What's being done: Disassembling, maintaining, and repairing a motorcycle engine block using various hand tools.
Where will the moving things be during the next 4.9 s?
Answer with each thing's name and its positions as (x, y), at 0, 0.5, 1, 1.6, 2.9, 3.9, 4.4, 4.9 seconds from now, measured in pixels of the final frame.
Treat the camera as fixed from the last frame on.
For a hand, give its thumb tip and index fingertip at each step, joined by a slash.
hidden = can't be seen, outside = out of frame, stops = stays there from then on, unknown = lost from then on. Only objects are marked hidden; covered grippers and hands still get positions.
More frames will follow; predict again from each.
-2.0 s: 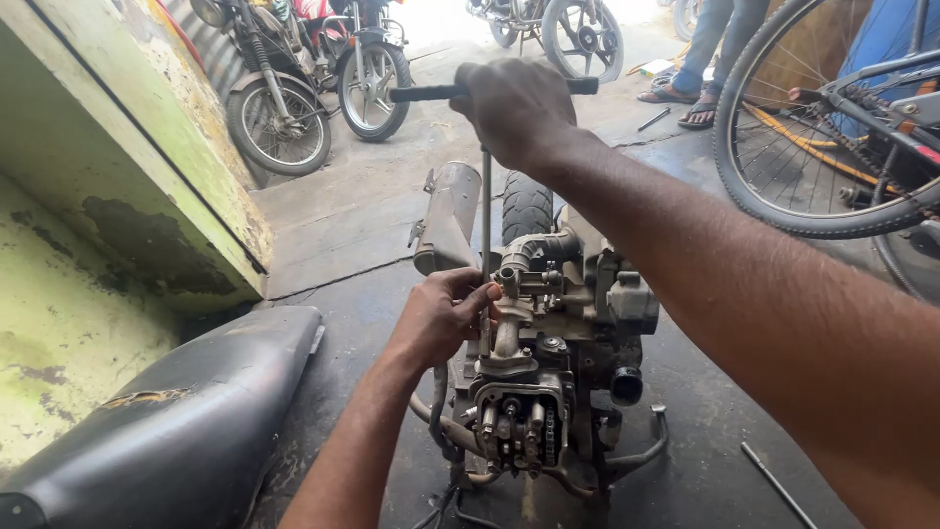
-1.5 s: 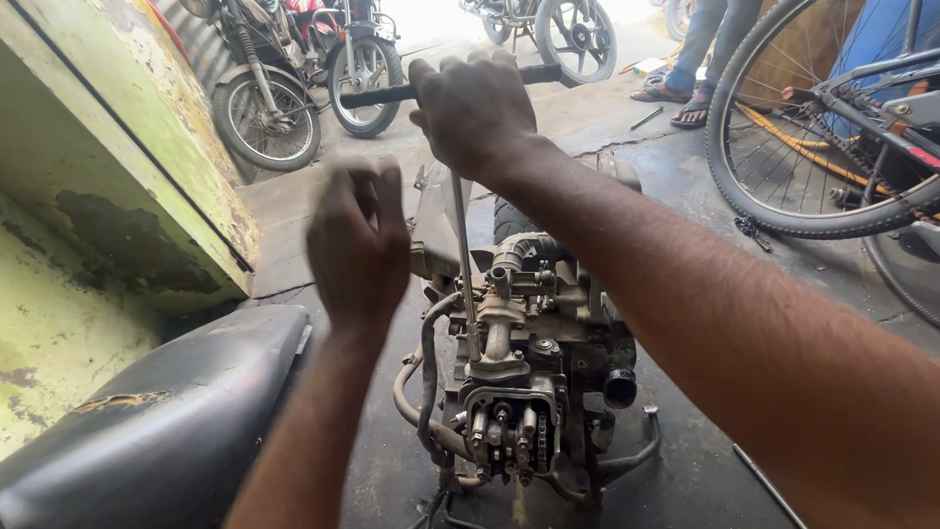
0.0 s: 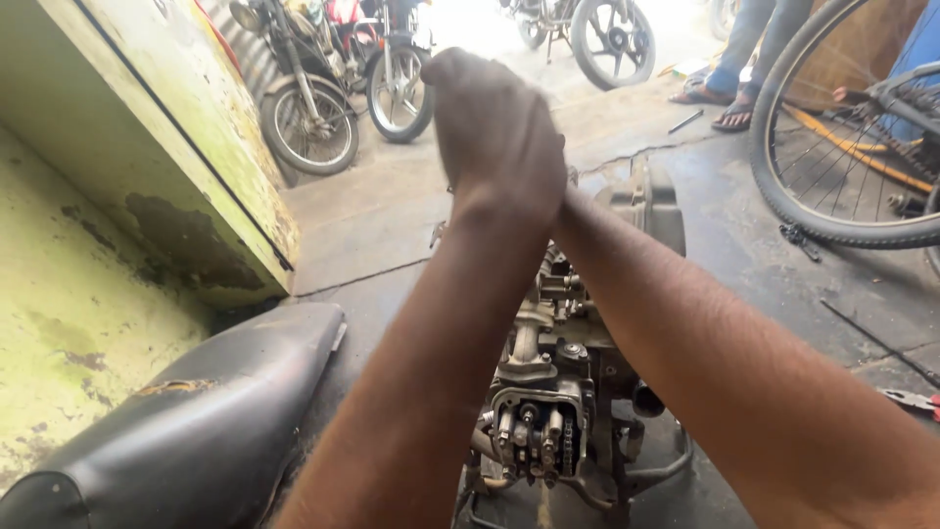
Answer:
blue T-handle socket wrench: (509, 220) (506, 183) (504, 185) (496, 185) (513, 167) (503, 191) (508, 193) (513, 192)
left hand: (518, 129)/(486, 155) (480, 190)/(522, 204) (516, 210)/(527, 214) (517, 214)/(519, 213) (532, 235)/(536, 241) (525, 236)/(524, 247) (522, 243)/(518, 249) (519, 240)/(517, 242)
right hand: (455, 110)/(453, 106) (527, 22)/(502, 88) (478, 70)/(493, 86) (441, 106)/(444, 133) (467, 112)/(516, 85) (517, 82)/(488, 85) (537, 70)/(479, 85) (524, 58)/(513, 79)

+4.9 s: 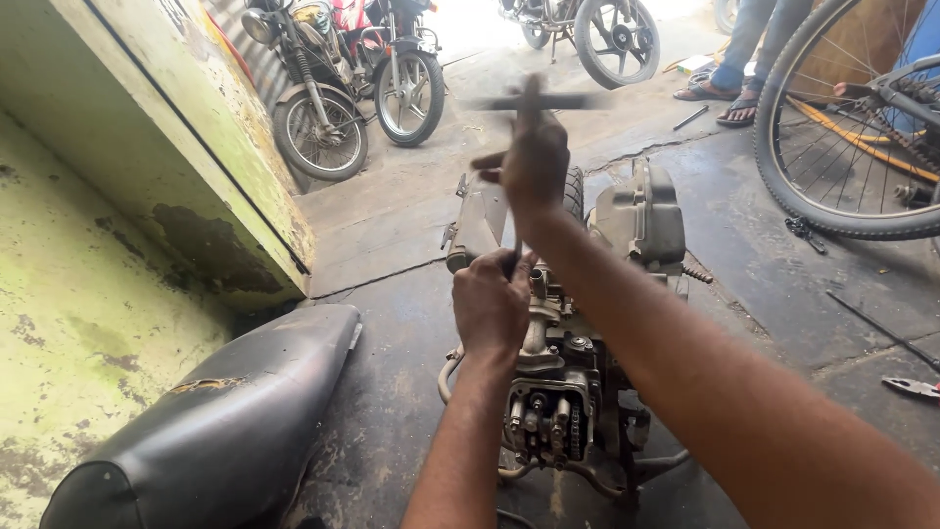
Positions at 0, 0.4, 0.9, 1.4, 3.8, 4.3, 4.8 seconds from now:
blue T-handle socket wrench: (520, 206) (499, 209) (494, 202) (490, 201) (773, 460) (744, 454) (744, 454)
dark T-handle socket wrench: (830, 486) (830, 486) (830, 486) (830, 486) (830, 486) (830, 486) outside
left hand: (527, 253)/(525, 254) (520, 257)/(516, 269) (522, 269)/(506, 277) (525, 289)/(502, 297) unknown
right hand: (526, 77)/(517, 96) (486, 147)/(486, 148) (476, 196)/(477, 192) (479, 219)/(476, 211) (752, 504)/(749, 480) unknown

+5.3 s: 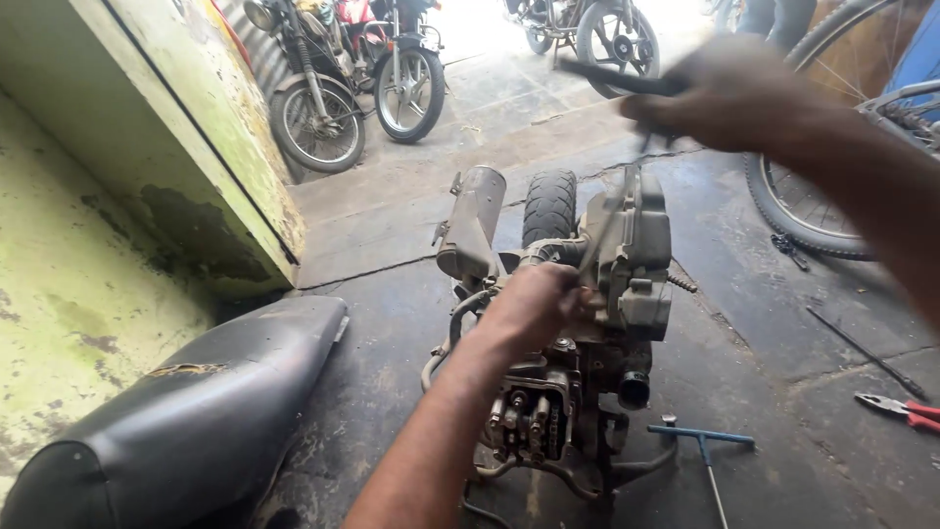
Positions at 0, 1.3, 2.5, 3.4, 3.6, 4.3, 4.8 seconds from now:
dark T-handle socket wrench: (629, 184) (549, 191) (552, 217) (544, 201) stops
left hand: (583, 292)/(588, 298) (544, 233)/(536, 236) (559, 237)/(553, 222) (571, 271)/(555, 274) (574, 282)/(556, 275) (559, 308)/(556, 302) (564, 302)/(560, 293)
right hand: (637, 122)/(665, 137) (523, 104)/(559, 105) (557, 81)/(524, 102) (535, 217)/(540, 214) (541, 221)/(531, 217) (530, 241)/(519, 232) (534, 229)/(518, 214)

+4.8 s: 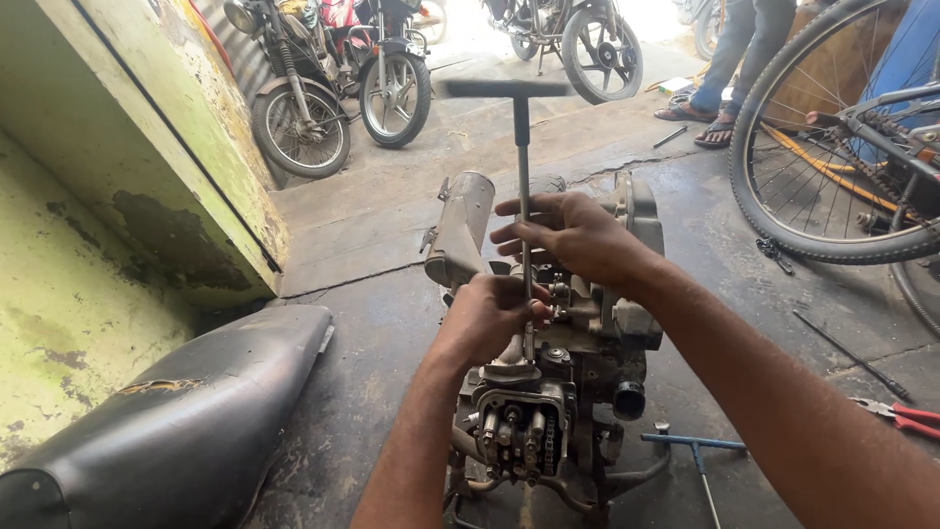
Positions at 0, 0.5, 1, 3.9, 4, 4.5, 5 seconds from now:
dark T-handle socket wrench: (524, 198) (522, 201) (530, 203) outside stops
metal throttle body with intake manifold: (524, 316) (524, 316) (524, 316) (524, 316) (524, 316) (517, 345) (524, 319)
left hand: (547, 304)/(543, 295) (550, 313)/(536, 307) (554, 323)/(529, 315) outside outside (544, 383)/(487, 390) (517, 356)/(493, 299)
right hand: (517, 231)/(501, 216) (513, 231)/(502, 212) (512, 242)/(514, 233) (820, 522)/(815, 505) (806, 486)/(795, 465) (684, 247)/(673, 236) (582, 348)/(570, 270)

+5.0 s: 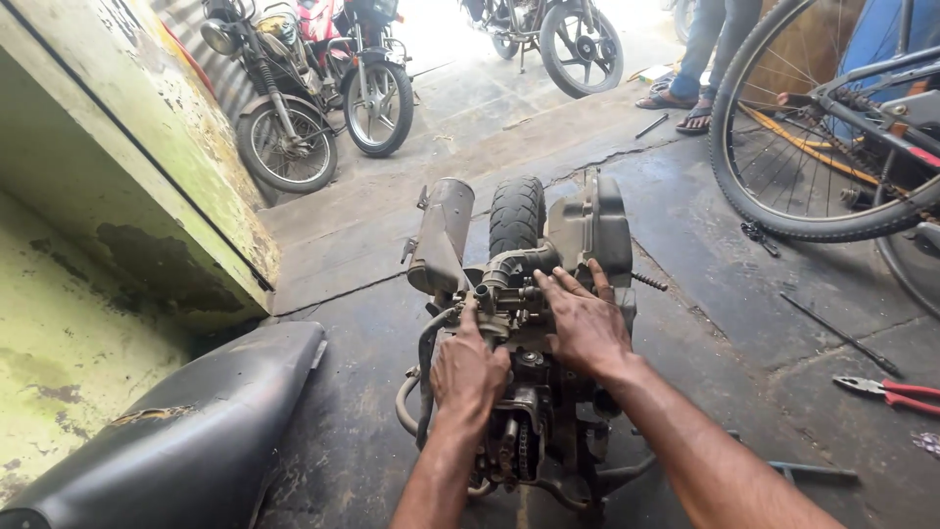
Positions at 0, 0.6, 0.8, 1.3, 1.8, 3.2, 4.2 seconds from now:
right hand: (557, 341)/(540, 267) (569, 328)/(542, 273) (569, 331)/(545, 273) (572, 330)/(546, 276) (577, 330)/(550, 281) (578, 339)/(547, 284) (583, 346)/(546, 290)

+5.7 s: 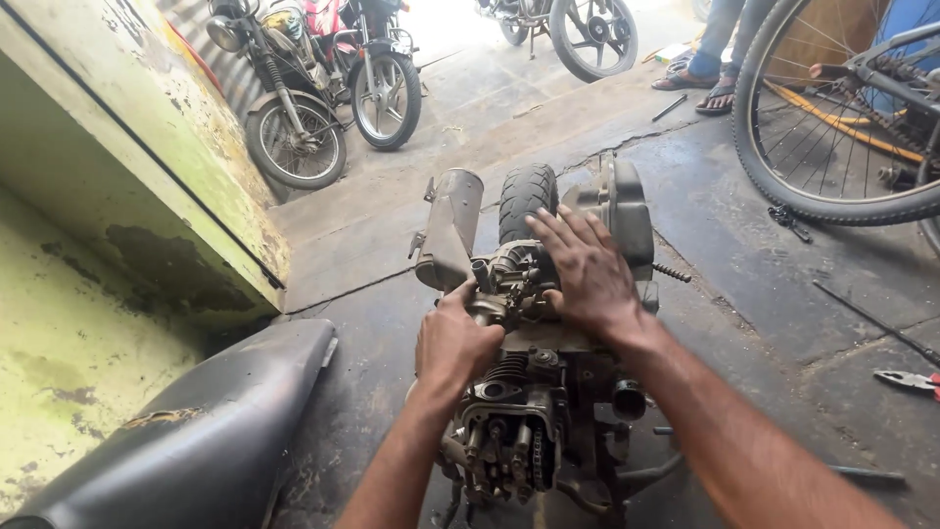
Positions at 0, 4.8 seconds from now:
left hand: (481, 337)/(468, 281) outside
right hand: (558, 286)/(534, 212) (538, 312)/(507, 254)

